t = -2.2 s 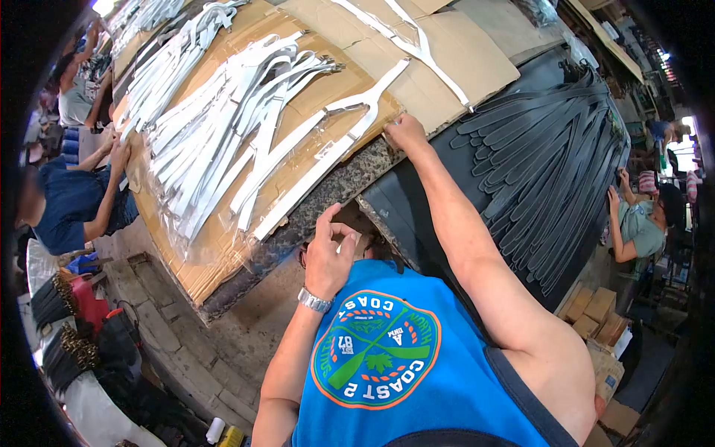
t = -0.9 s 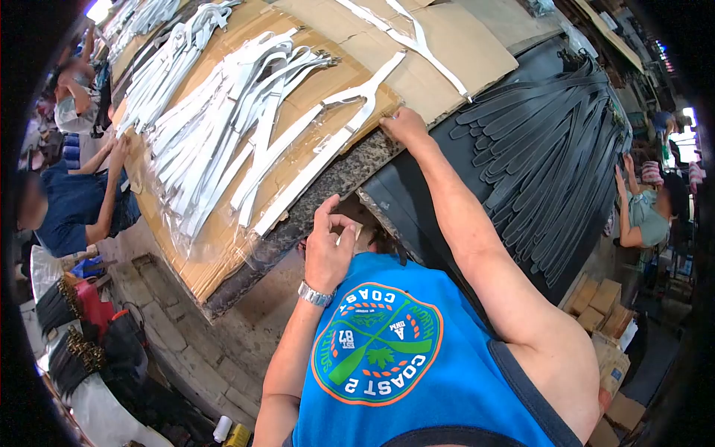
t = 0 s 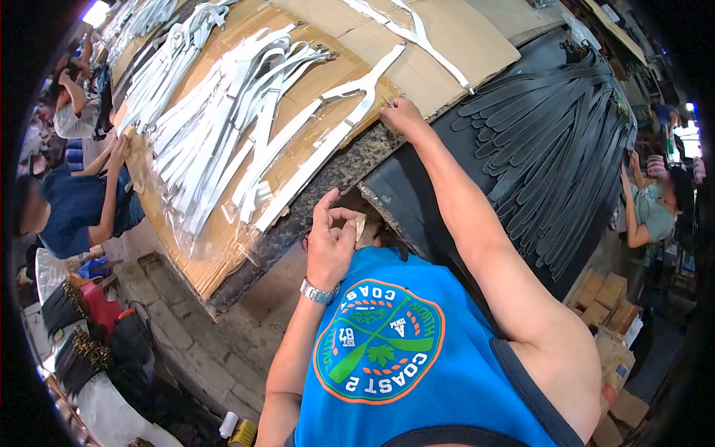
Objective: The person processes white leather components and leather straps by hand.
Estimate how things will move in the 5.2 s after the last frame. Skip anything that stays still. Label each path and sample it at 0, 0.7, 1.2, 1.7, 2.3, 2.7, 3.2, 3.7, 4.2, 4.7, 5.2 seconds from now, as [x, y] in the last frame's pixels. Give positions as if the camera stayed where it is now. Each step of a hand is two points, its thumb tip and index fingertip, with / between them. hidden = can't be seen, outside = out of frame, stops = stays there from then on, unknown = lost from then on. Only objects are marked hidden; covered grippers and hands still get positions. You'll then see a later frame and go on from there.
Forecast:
small roll of clear tape: [357, 227] [352, 216] [362, 226] [362, 220] [372, 226] [369, 218] [370, 220] [369, 232] [368, 240] [371, 245] [359, 241]
blue-handled thread snips: [390, 104] [383, 153] [376, 199] [380, 201] [393, 195] [386, 199] [391, 209] [389, 215] [387, 217] [395, 206] [411, 145]
left hand: [352, 223]/[336, 194] [353, 222]/[333, 188] [367, 226]/[345, 187] [366, 229]/[352, 196] [366, 211]/[359, 195] [362, 204]/[355, 187] [365, 205]/[360, 189] [371, 208]/[373, 202] [366, 207]/[370, 202] [365, 203]/[375, 203] [356, 208]/[349, 194]
right hand: [381, 111]/[384, 111] [380, 180]/[378, 178] [364, 211]/[369, 212] [369, 210]/[371, 214] [377, 199]/[380, 195] [397, 201]/[396, 189] [382, 213]/[383, 205] [373, 222]/[379, 210] [378, 225]/[382, 211] [379, 209]/[380, 208] [395, 146]/[398, 150]

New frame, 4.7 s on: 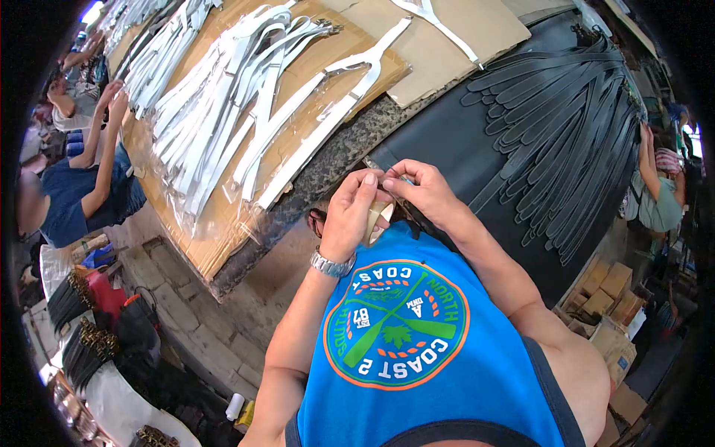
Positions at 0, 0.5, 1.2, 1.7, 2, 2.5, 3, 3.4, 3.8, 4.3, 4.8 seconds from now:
small roll of clear tape: [378, 221] [365, 217] [358, 223] [361, 215] [367, 193] [365, 199] [367, 194] [376, 208] stops
blue-handled thread snips: [402, 180] [419, 117] [414, 101] [411, 91] [396, 169] [385, 172] [387, 178] [392, 178] [408, 187] [405, 198] [408, 193]
left hand: [371, 177]/[382, 176] [362, 182]/[354, 168] [354, 188]/[346, 173] [354, 187]/[343, 163] [368, 197]/[346, 154] [370, 204]/[335, 154] [372, 204]/[341, 160] [381, 207]/[377, 183] [382, 207]/[383, 185] [379, 203]/[383, 184] [385, 207]/[386, 187]
right hand: [386, 183]/[387, 182] [402, 118]/[405, 122] [382, 92]/[391, 91] [396, 91]/[403, 90] [382, 175]/[379, 170] [367, 182]/[368, 184] [375, 190]/[377, 192] [379, 188]/[383, 185] [394, 192]/[402, 174] [397, 203]/[394, 205] [394, 205]/[393, 206]

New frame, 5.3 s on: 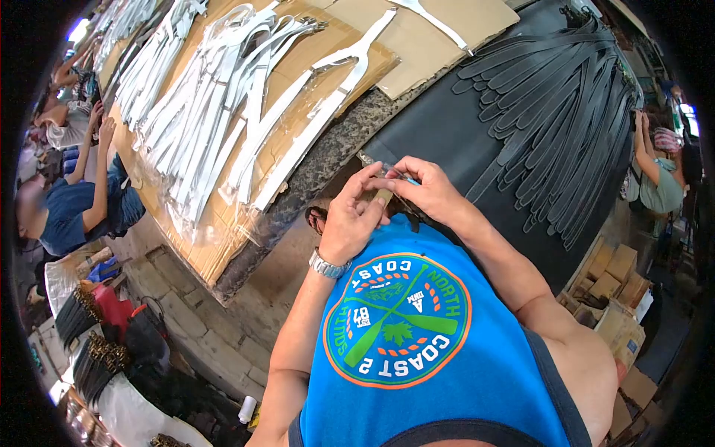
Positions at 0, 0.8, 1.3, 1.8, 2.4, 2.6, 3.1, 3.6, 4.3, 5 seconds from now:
small roll of clear tape: [381, 200] [356, 197] [354, 193] [346, 193] [356, 194] [358, 201] [362, 196] [368, 197] stops
blue-handled thread snips: [404, 179] [376, 94] [370, 95] [371, 176] [376, 174] [385, 168] [390, 162] hidden hidden hidden
left hand: [381, 202]/[379, 168] [355, 197]/[332, 163] [352, 196]/[324, 161] [350, 208]/[314, 155] [359, 207]/[337, 164] [361, 204]/[352, 178] [363, 201]/[368, 178] [363, 196]/[366, 170] [368, 193]/[368, 169] [370, 197]/[369, 173]
right hand: [390, 184]/[391, 180] [362, 98]/[366, 102] [356, 97]/[361, 102] [359, 184]/[352, 181] [363, 185]/[366, 191] [368, 178]/[370, 181] [374, 164]/[376, 161] [383, 186]/[383, 193] [390, 192]/[391, 197] [396, 190]/[392, 194]

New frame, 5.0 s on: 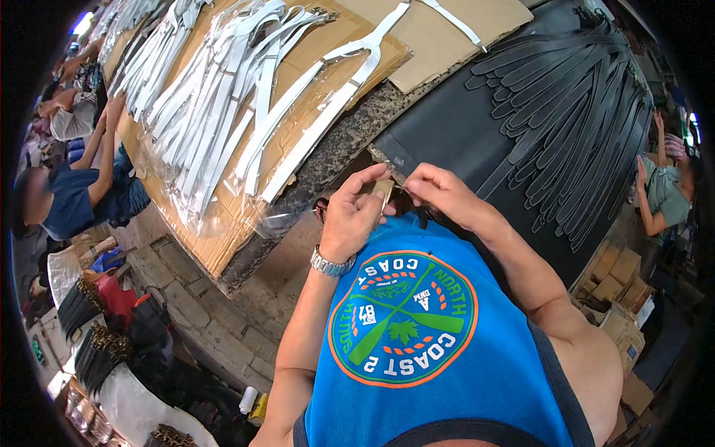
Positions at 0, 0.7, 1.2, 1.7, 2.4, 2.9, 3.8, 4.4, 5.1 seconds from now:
small roll of clear tape: [382, 193] [379, 197] [364, 200] [356, 203] [354, 201] [354, 187] [365, 197] [379, 199] [379, 212]
blue-handled thread snips: hidden [407, 173] [407, 170] [397, 96] [372, 92] [390, 140] [382, 178] [399, 161] [414, 162]
left hand: [382, 193]/[381, 168] [382, 196]/[368, 158] [376, 197]/[354, 158] [367, 201]/[343, 164] [365, 199]/[342, 162] [356, 196]/[327, 154] [372, 206]/[350, 157] [378, 201]/[365, 179] [373, 180]/[373, 168]
right hand: [408, 186]/[404, 190] [395, 181]/[400, 178] [393, 180]/[396, 181] [381, 101]/[387, 105] [358, 98]/[363, 101] [371, 149]/[374, 150] [367, 186]/[374, 187] [383, 168]/[386, 172] [399, 163]/[397, 159]

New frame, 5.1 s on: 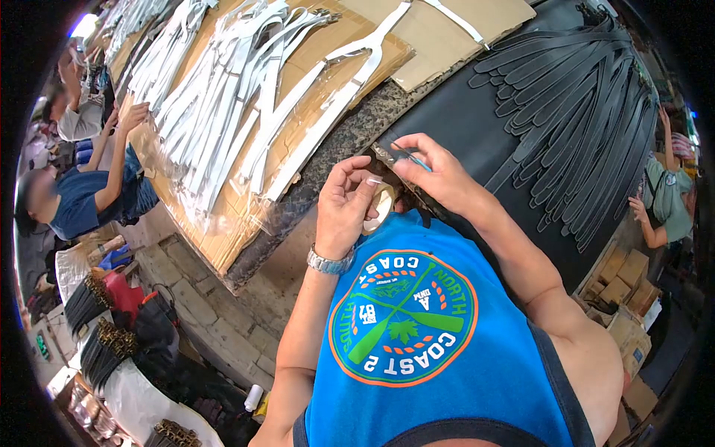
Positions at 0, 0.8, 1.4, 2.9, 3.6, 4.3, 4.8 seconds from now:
small roll of clear tape: [379, 209] [384, 203] [381, 193] [397, 191] [352, 198] [346, 205] [352, 204]
blue-handled thread snips: [413, 160] hidden hidden [402, 164] [407, 98] [401, 94] [440, 95]
left hand: [372, 177]/[373, 166] [378, 184]/[387, 174] [383, 188]/[390, 172] [389, 183]/[375, 134] [363, 191]/[350, 157] [356, 197]/[344, 164] [364, 196]/[352, 163]
right hand: [398, 160]/[397, 156] [403, 191]/[400, 191] [398, 190]/[400, 189] [398, 172]/[399, 164] [396, 107]/[405, 112] [388, 103]/[397, 107] [424, 102]/[430, 103]

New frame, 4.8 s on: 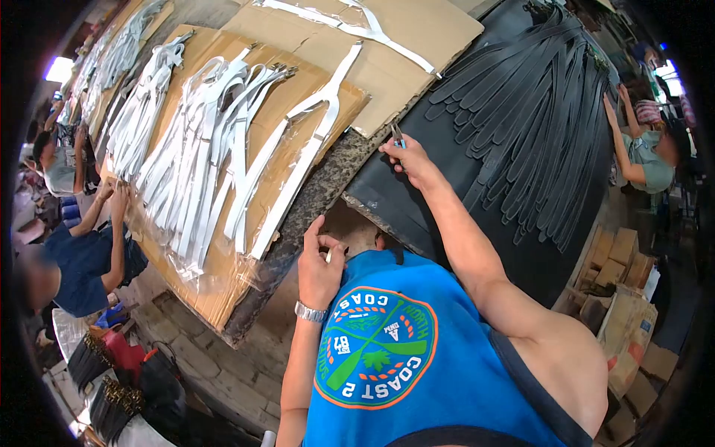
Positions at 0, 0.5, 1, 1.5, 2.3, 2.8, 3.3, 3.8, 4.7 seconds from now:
small roll of clear tape: [328, 257] [332, 258] [334, 260] [333, 260] [339, 258] [345, 255] [374, 232] [358, 234] [367, 247]
blue-handled thread snips: [398, 136] [413, 124] [405, 120] [405, 119] [420, 138] [429, 150] [398, 214] [392, 211] [383, 217]
left hand: [338, 248]/[323, 219] [343, 250]/[327, 220] [343, 253]/[329, 222] [342, 253]/[328, 222] [349, 251]/[336, 219] [339, 250]/[319, 221] [376, 235]/[358, 196] [360, 241]/[329, 199] [361, 238]/[362, 230]
right hand: [383, 146]/[389, 146] [395, 133]/[405, 128] [387, 129]/[397, 124] [389, 130]/[401, 126] [389, 130]/[400, 127] [416, 157]/[421, 158] [383, 219]/[387, 219] [375, 220]/[377, 219] [370, 226]/[374, 225]

